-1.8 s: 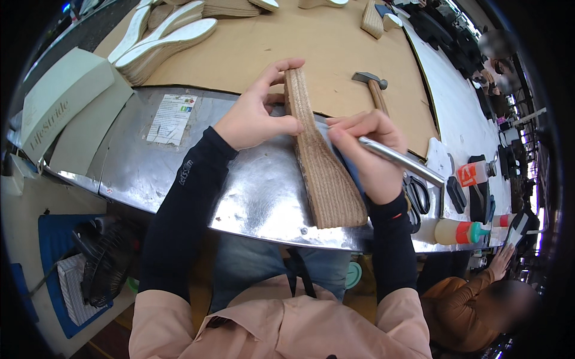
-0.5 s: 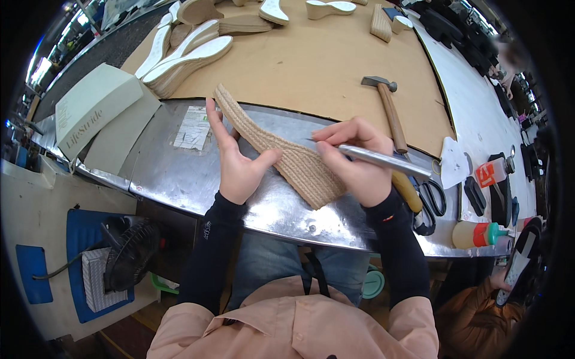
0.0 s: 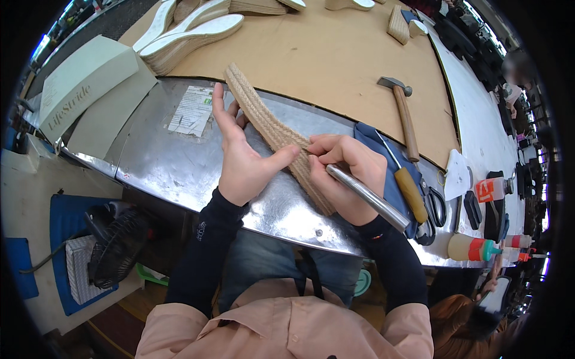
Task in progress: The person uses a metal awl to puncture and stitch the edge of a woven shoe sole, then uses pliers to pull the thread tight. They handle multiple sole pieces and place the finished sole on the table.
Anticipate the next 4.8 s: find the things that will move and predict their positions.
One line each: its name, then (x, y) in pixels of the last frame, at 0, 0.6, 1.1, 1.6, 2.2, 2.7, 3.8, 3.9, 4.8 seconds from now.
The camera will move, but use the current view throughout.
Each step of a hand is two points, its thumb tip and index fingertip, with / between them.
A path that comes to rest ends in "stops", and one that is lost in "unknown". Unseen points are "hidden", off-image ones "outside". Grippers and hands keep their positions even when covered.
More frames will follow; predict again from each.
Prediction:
woven jute wedge sole: (283, 142) (283, 141) (276, 140) (242, 119) (236, 114) stops
silver metal-handled awl: (359, 190) (355, 199) (352, 205) (301, 177) (288, 166) (285, 164) (292, 169) stops
left hand: (294, 149)/(219, 88) (295, 152)/(224, 89) (287, 149)/(219, 91) (261, 135)/(211, 89) (254, 126)/(209, 87) stops
right hand: (315, 160)/(328, 162) (312, 164)/(323, 165) (310, 163)/(321, 165) (286, 162)/(300, 153) (278, 154)/(292, 148) (273, 154)/(289, 146) (279, 156)/(294, 149) stops

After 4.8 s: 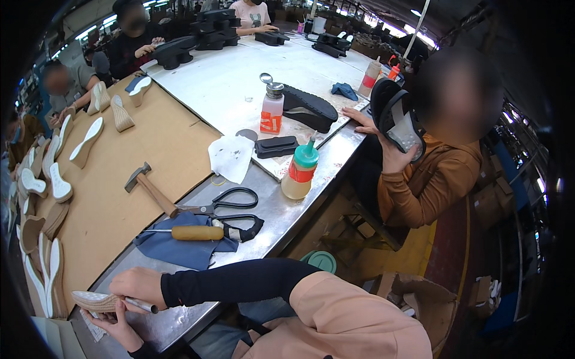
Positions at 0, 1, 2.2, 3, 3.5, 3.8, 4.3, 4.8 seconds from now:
woven jute wedge sole: (104, 303) (104, 304) (103, 304) (107, 304) (126, 297) stops
silver metal-handled awl: (138, 303) (138, 304) (137, 306) (140, 294) (155, 272) (157, 284) (156, 284) (155, 290)
left hand: (112, 301)/(85, 303) (113, 302)/(84, 304) (110, 300)/(83, 303) (119, 305)/(86, 306) (130, 300)/(85, 304) stops
right hand: (128, 305)/(127, 296) (128, 307)/(126, 297) (127, 306)/(125, 297) (129, 306)/(129, 293) (129, 287)/(130, 283) (132, 295)/(132, 290) stops

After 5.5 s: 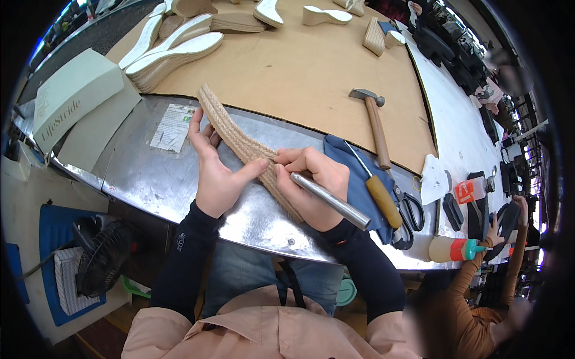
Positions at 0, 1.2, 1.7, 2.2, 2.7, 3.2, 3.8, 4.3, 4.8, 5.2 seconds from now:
woven jute wedge sole: (251, 152) (256, 154) (254, 153) (254, 151) (253, 150) (253, 150) (248, 150) (225, 145) (238, 157) (241, 153)
silver metal-handled awl: (324, 197) (335, 155) (337, 153) (332, 167) (335, 172) (335, 163) (327, 165) (297, 167) (322, 136) (336, 123)
right hand: (280, 169)/(293, 171) (282, 153)/(293, 154) (284, 153)/(294, 154) (278, 158)/(292, 160) (281, 157)/(294, 160) (283, 153)/(294, 157) (278, 155)/(288, 157) (271, 155)/(284, 159) (281, 127)/(294, 130) (298, 108)/(304, 115)

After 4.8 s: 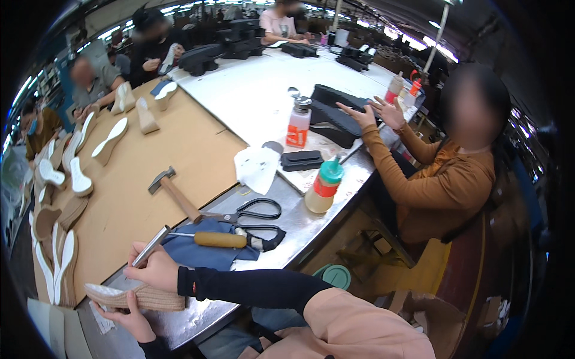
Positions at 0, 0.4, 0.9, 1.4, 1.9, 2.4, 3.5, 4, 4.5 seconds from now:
woven jute wedge sole: (144, 298) (141, 295) (151, 294) (151, 294) (151, 294) (151, 294) (151, 294) (157, 293) (141, 276)
silver metal-handled awl: (150, 249) (153, 228) (160, 224) (156, 245) (159, 242) (161, 246) (152, 247) (154, 230) (161, 221)
left hand: (125, 291)/(92, 297) (115, 293)/(87, 300) (132, 247)/(120, 232) (136, 233)/(137, 221) (132, 232)/(141, 226) (134, 233)/(138, 228) (128, 235)/(127, 228) (169, 316)/(151, 269) (157, 296)/(151, 267)
right hand: (126, 270)/(133, 264) (126, 248)/(134, 246) (133, 227)/(130, 225) (139, 230)/(137, 229) (141, 231)/(142, 228) (142, 233)/(143, 229) (141, 232)/(141, 229) (134, 223)/(137, 225) (142, 211)/(145, 213)

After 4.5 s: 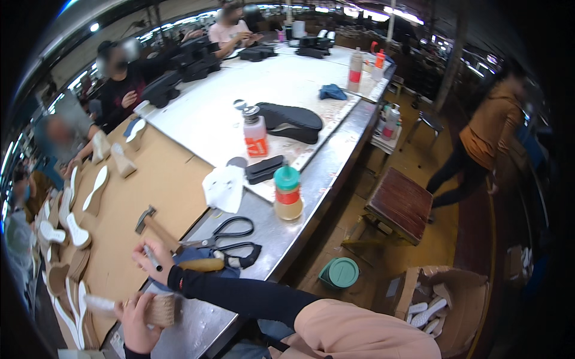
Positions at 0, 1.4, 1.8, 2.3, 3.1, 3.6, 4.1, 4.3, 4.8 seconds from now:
woven jute wedge sole: (144, 310) (152, 314) (127, 321) stops
silver metal-handled awl: (152, 258) (178, 252) (186, 263) (197, 284) (191, 277) (196, 288) (197, 289) (195, 283) (191, 278)
left hand: (163, 325)/(151, 300) (107, 305)/(95, 300) (165, 309)/(148, 288) (167, 306)/(161, 296) (167, 307)/(164, 297) (169, 307)/(162, 300) (166, 307)/(164, 301) (165, 305)/(163, 300) (170, 309)/(166, 298)
right hand: (133, 252)/(137, 253) (163, 271)/(160, 268) (175, 290)/(176, 285) (179, 298)/(178, 293) (173, 295)/(174, 289) (177, 300)/(177, 295) (177, 301)/(177, 297) (176, 299)/(175, 293) (175, 299)/(174, 292)

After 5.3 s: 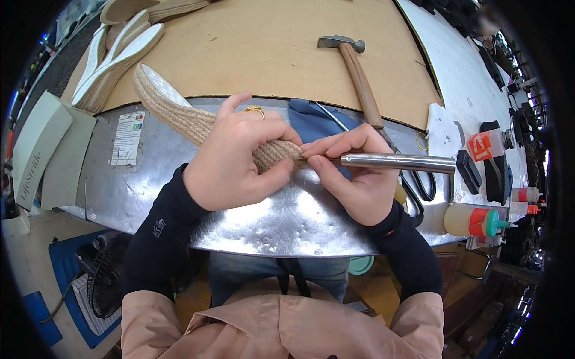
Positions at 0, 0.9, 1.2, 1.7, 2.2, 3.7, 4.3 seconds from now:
silver metal-handled awl: (388, 162) (389, 131) (381, 137) (383, 151) (384, 157) hidden hidden
left hand: (285, 165)/(289, 153) (281, 153)/(289, 150) (288, 171)/(293, 151) (285, 168)/(292, 152) (284, 165)/(289, 154) (288, 199)/(287, 173) (289, 193)/(288, 174)
right hand: (313, 162)/(329, 156) (317, 147)/(331, 132) (311, 151)/(324, 140) (307, 155)/(320, 150) (310, 157)/(326, 152) (329, 209)/(320, 174) (319, 218)/(298, 189)

